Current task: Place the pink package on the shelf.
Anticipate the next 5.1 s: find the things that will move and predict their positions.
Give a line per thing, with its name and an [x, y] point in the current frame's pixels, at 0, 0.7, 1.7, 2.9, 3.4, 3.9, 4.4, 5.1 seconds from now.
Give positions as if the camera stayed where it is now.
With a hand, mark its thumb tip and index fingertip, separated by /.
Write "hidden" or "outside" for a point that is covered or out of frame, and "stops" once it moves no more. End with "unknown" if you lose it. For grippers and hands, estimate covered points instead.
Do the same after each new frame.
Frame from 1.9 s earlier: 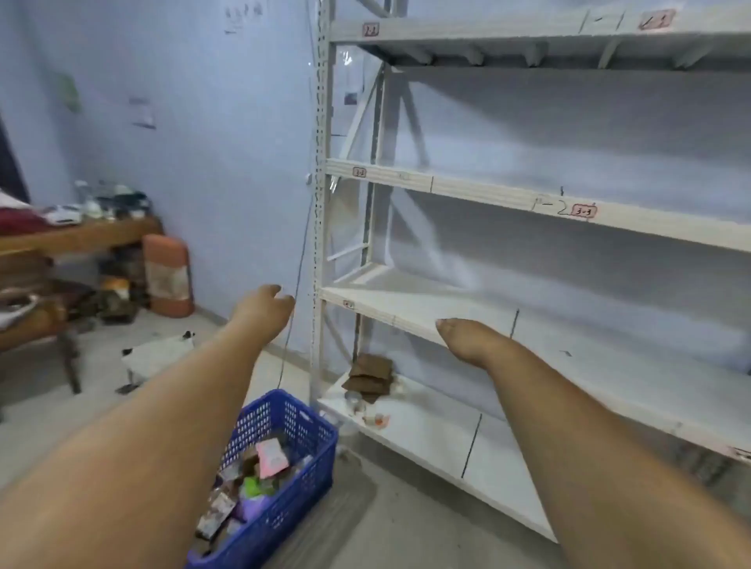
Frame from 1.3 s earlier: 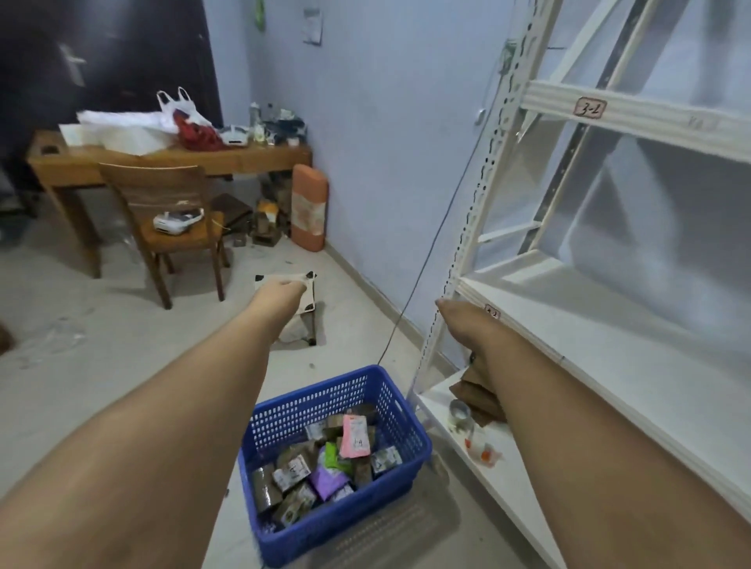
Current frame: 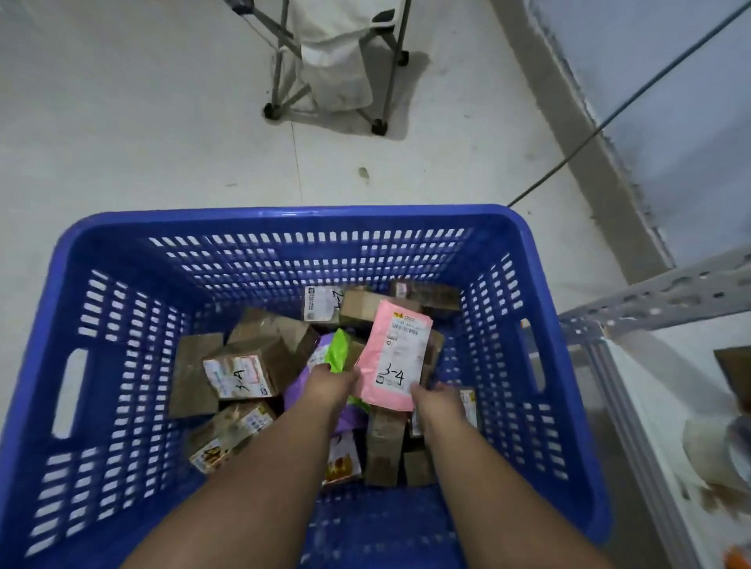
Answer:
pink package: [393, 354] [354, 193] hidden hidden hidden hidden hidden hidden
left hand: [368, 367]/[353, 368] [266, 283]/[284, 191] unknown
right hand: [409, 384]/[418, 388] [405, 283]/[446, 228] unknown

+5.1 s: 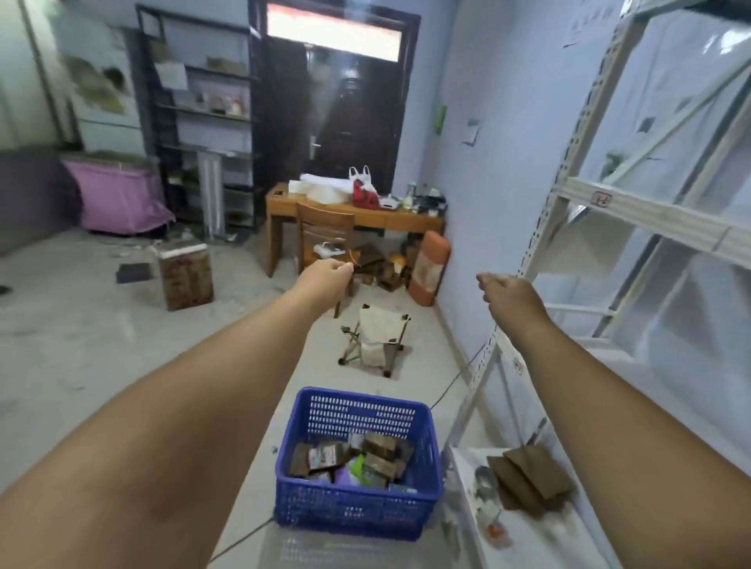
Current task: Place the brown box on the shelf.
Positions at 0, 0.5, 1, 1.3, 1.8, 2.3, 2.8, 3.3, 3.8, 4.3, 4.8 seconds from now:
brown box marked 3-4: [327, 455] [327, 455] [327, 455] [327, 455] [324, 458] [338, 376] [362, 227] [384, 199] [489, 191] outside hidden
left hand: [351, 262]/[358, 275] [353, 286]/[348, 287] [315, 365]/[311, 368] [308, 432]/[304, 435] [307, 457]/[304, 463] [316, 358]/[311, 368] [345, 200]/[353, 199] [367, 172]/[371, 169] [480, 201]/[478, 174] outside unknown
right hand: [480, 270]/[473, 287] [422, 286]/[423, 292] [368, 373]/[370, 376] [338, 427]/[343, 426] [331, 454]/[336, 450] [353, 381]/[349, 383] [379, 237]/[371, 241] [402, 212]/[397, 202] [500, 201]/[503, 193] outside unknown

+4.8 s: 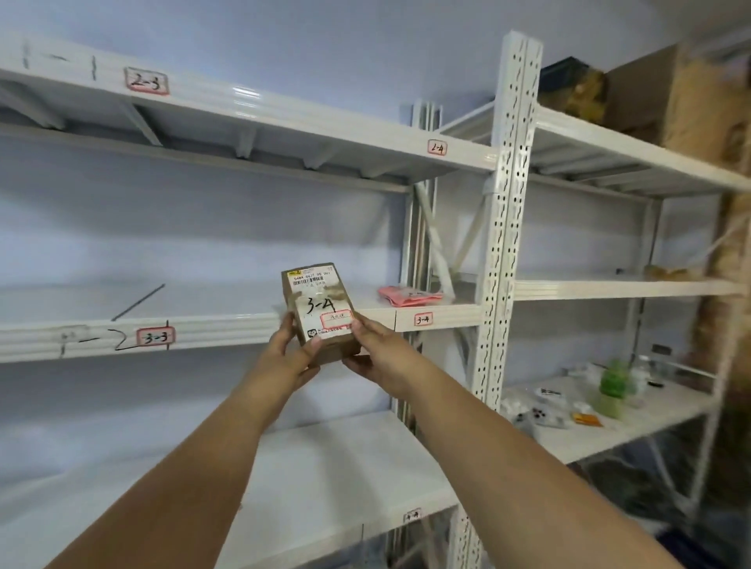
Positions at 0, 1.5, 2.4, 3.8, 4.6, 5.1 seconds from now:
brown box marked 3-4: [320, 312] [374, 270] hidden hidden hidden hidden
left hand: [318, 339]/[302, 307] [349, 272]/[309, 249] unknown
right hand: [350, 323]/[339, 317] [390, 255]/[411, 239] unknown

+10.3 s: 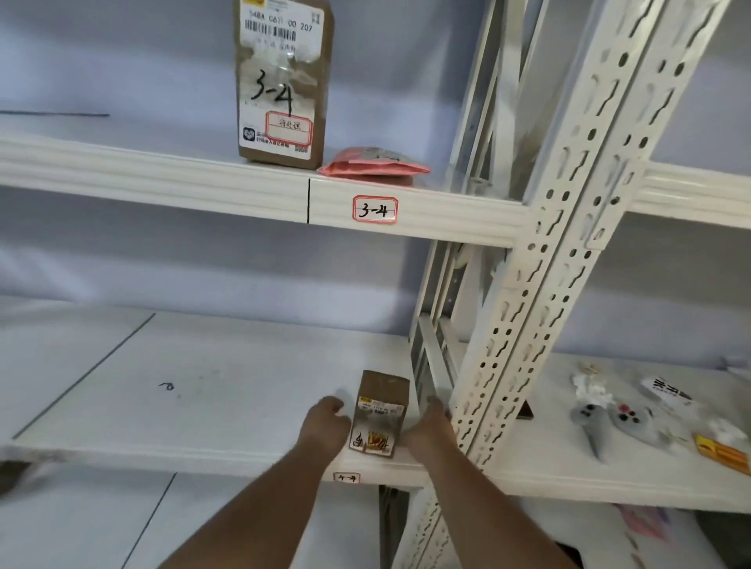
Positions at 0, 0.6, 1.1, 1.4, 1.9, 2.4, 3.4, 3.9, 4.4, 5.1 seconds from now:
left hand: [343, 418]/[342, 401] [97, 402]/[93, 378] unknown
right hand: [386, 433]/[423, 396] [193, 372]/[192, 344] outside outside outside outside outside outside unknown

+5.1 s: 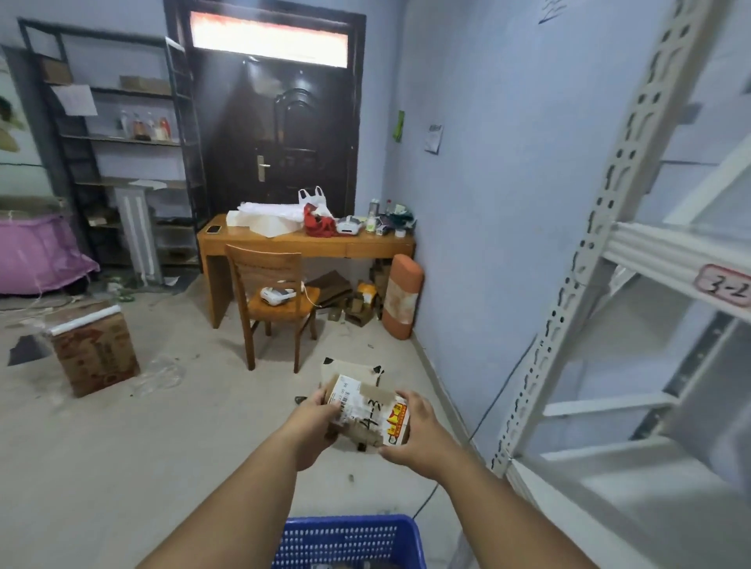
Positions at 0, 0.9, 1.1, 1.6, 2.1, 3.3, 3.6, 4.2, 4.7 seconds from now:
brown box marked 4-3: [367, 412] outside hidden hidden hidden hidden hidden hidden hidden
left hand: [339, 407]/[346, 387] outside unknown
right hand: [380, 449]/[397, 386] outside unknown

